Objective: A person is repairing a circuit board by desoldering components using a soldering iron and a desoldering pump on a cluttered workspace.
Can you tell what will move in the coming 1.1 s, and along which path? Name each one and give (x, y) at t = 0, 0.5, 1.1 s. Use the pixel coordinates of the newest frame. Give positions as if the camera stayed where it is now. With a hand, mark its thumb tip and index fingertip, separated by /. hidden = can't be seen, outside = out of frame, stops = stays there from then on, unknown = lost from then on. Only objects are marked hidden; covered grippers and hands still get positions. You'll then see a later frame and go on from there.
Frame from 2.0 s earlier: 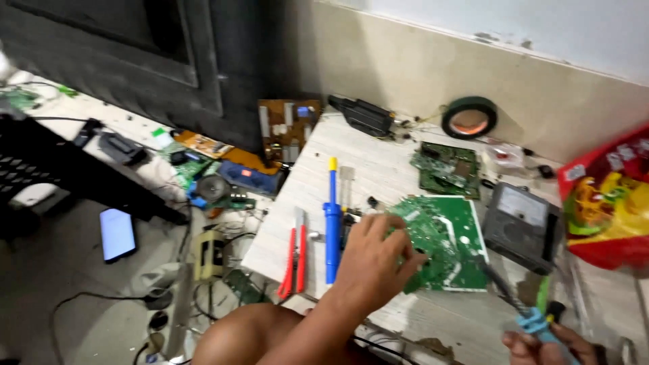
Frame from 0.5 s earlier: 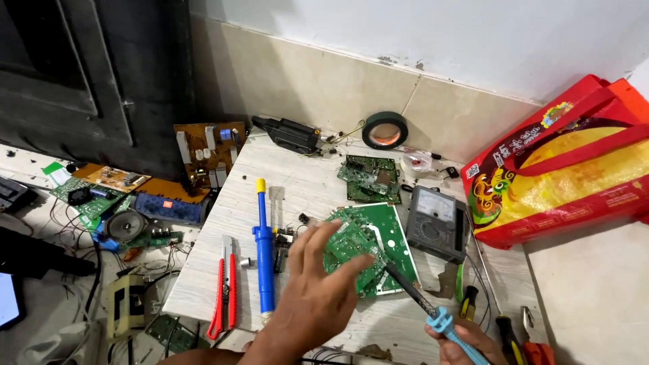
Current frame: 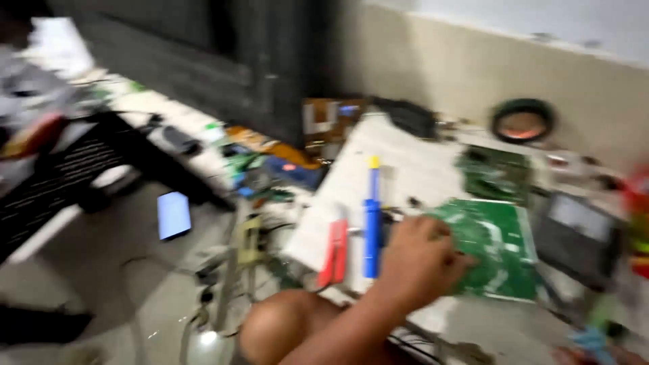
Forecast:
light blue soldering iron: (588, 338) (594, 353) (577, 357)
left hand: (474, 259)/(450, 255) (504, 273)/(475, 267) (493, 266)/(506, 236)
right hand: (575, 330)/(544, 341) (621, 363)/(560, 362) outside/(551, 362)

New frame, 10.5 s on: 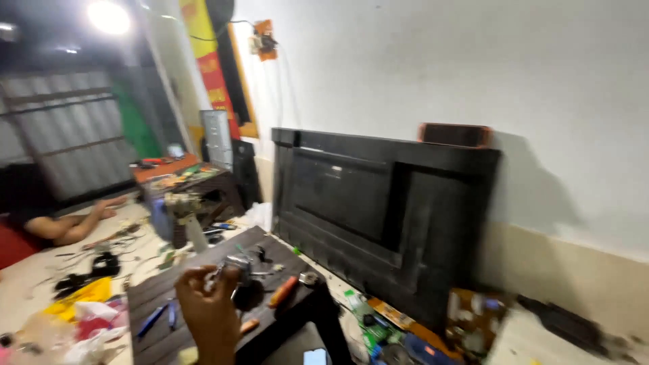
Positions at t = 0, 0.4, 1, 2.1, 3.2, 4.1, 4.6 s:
blue and yellow solder spool: (215, 279) outside outside outside outside stops
left hand: (234, 273)/(208, 269) outside outside outside outside outside outside

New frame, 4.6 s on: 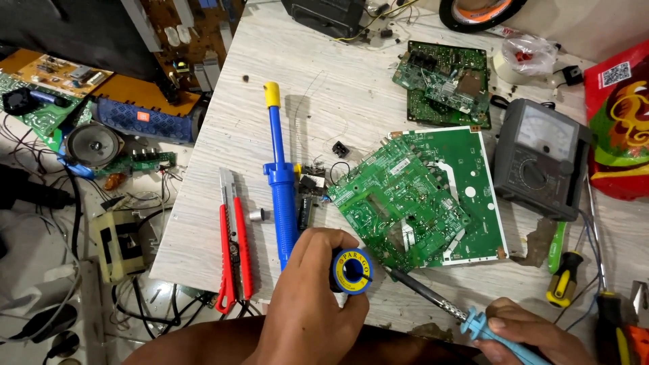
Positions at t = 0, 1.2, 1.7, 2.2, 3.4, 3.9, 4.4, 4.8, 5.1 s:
light blue soldering iron: (474, 324) (475, 323) (473, 323) (478, 321) (587, 333) (491, 271) (512, 312) (531, 323) (491, 315)
blue and yellow solder spool: (351, 272) (353, 270) (350, 267) (302, 235) (186, 206) (195, 217) (208, 231) stops
left hand: (350, 293)/(354, 254) (351, 293)/(357, 254) (350, 288)/(352, 246) (325, 247)/(297, 209) (205, 213)/(174, 188) unknown
right hand: (484, 350)/(491, 316) (484, 347)/(491, 315) (484, 349)/(493, 315) (488, 348)/(496, 315) (631, 349)/(589, 355) (517, 264)/(503, 270) (588, 314)/(538, 300) (556, 348)/(562, 336) (506, 335)/(515, 321)

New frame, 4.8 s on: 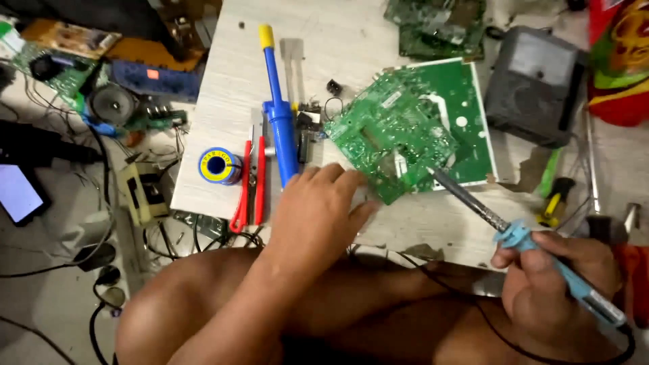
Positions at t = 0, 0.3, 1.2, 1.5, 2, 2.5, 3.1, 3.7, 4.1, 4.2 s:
light blue soldering iron: (514, 236) (475, 229) (470, 228) (472, 232) (438, 243) (430, 247) stops
green circuit board with cutouts: (390, 135) (390, 135) (390, 135) (390, 149) (381, 150) stops
left hand: (374, 202)/(358, 189) (350, 207)/(339, 212) (365, 198)/(365, 208) (355, 211)/(352, 219) (332, 224)/(328, 231) stops
right hand: (535, 255)/(542, 245) (487, 244)/(497, 233) (482, 245)/(492, 233) (482, 248)/(494, 232) (444, 257)/(455, 241) (435, 262)/(445, 242) (434, 264)/(440, 246) (432, 261)/(439, 240) (435, 257)/(441, 243) (435, 256)/(442, 241)

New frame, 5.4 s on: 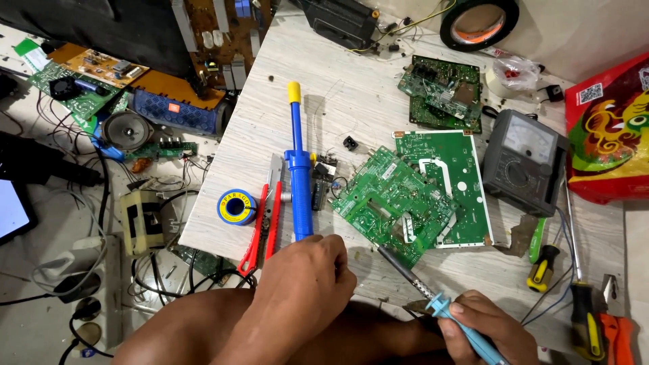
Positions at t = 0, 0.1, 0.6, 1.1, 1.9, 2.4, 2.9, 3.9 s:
light blue soldering iron: (438, 305) (434, 304) (434, 304) (437, 305) (441, 307) (441, 306) (443, 305) (492, 316)
left hand: (337, 271)/(330, 273) (336, 270)/(330, 273) (337, 271)/(331, 274) (348, 275)/(342, 278) (343, 277)/(337, 279) (342, 279)/(338, 283) (345, 282)/(338, 284) (328, 241)/(341, 227)
right hand: (443, 319)/(453, 303) (443, 320)/(447, 301) (442, 320)/(450, 301) (444, 318)/(451, 301) (447, 320)/(456, 308) (448, 324)/(456, 304) (453, 327)/(457, 300) (503, 335)/(509, 318)

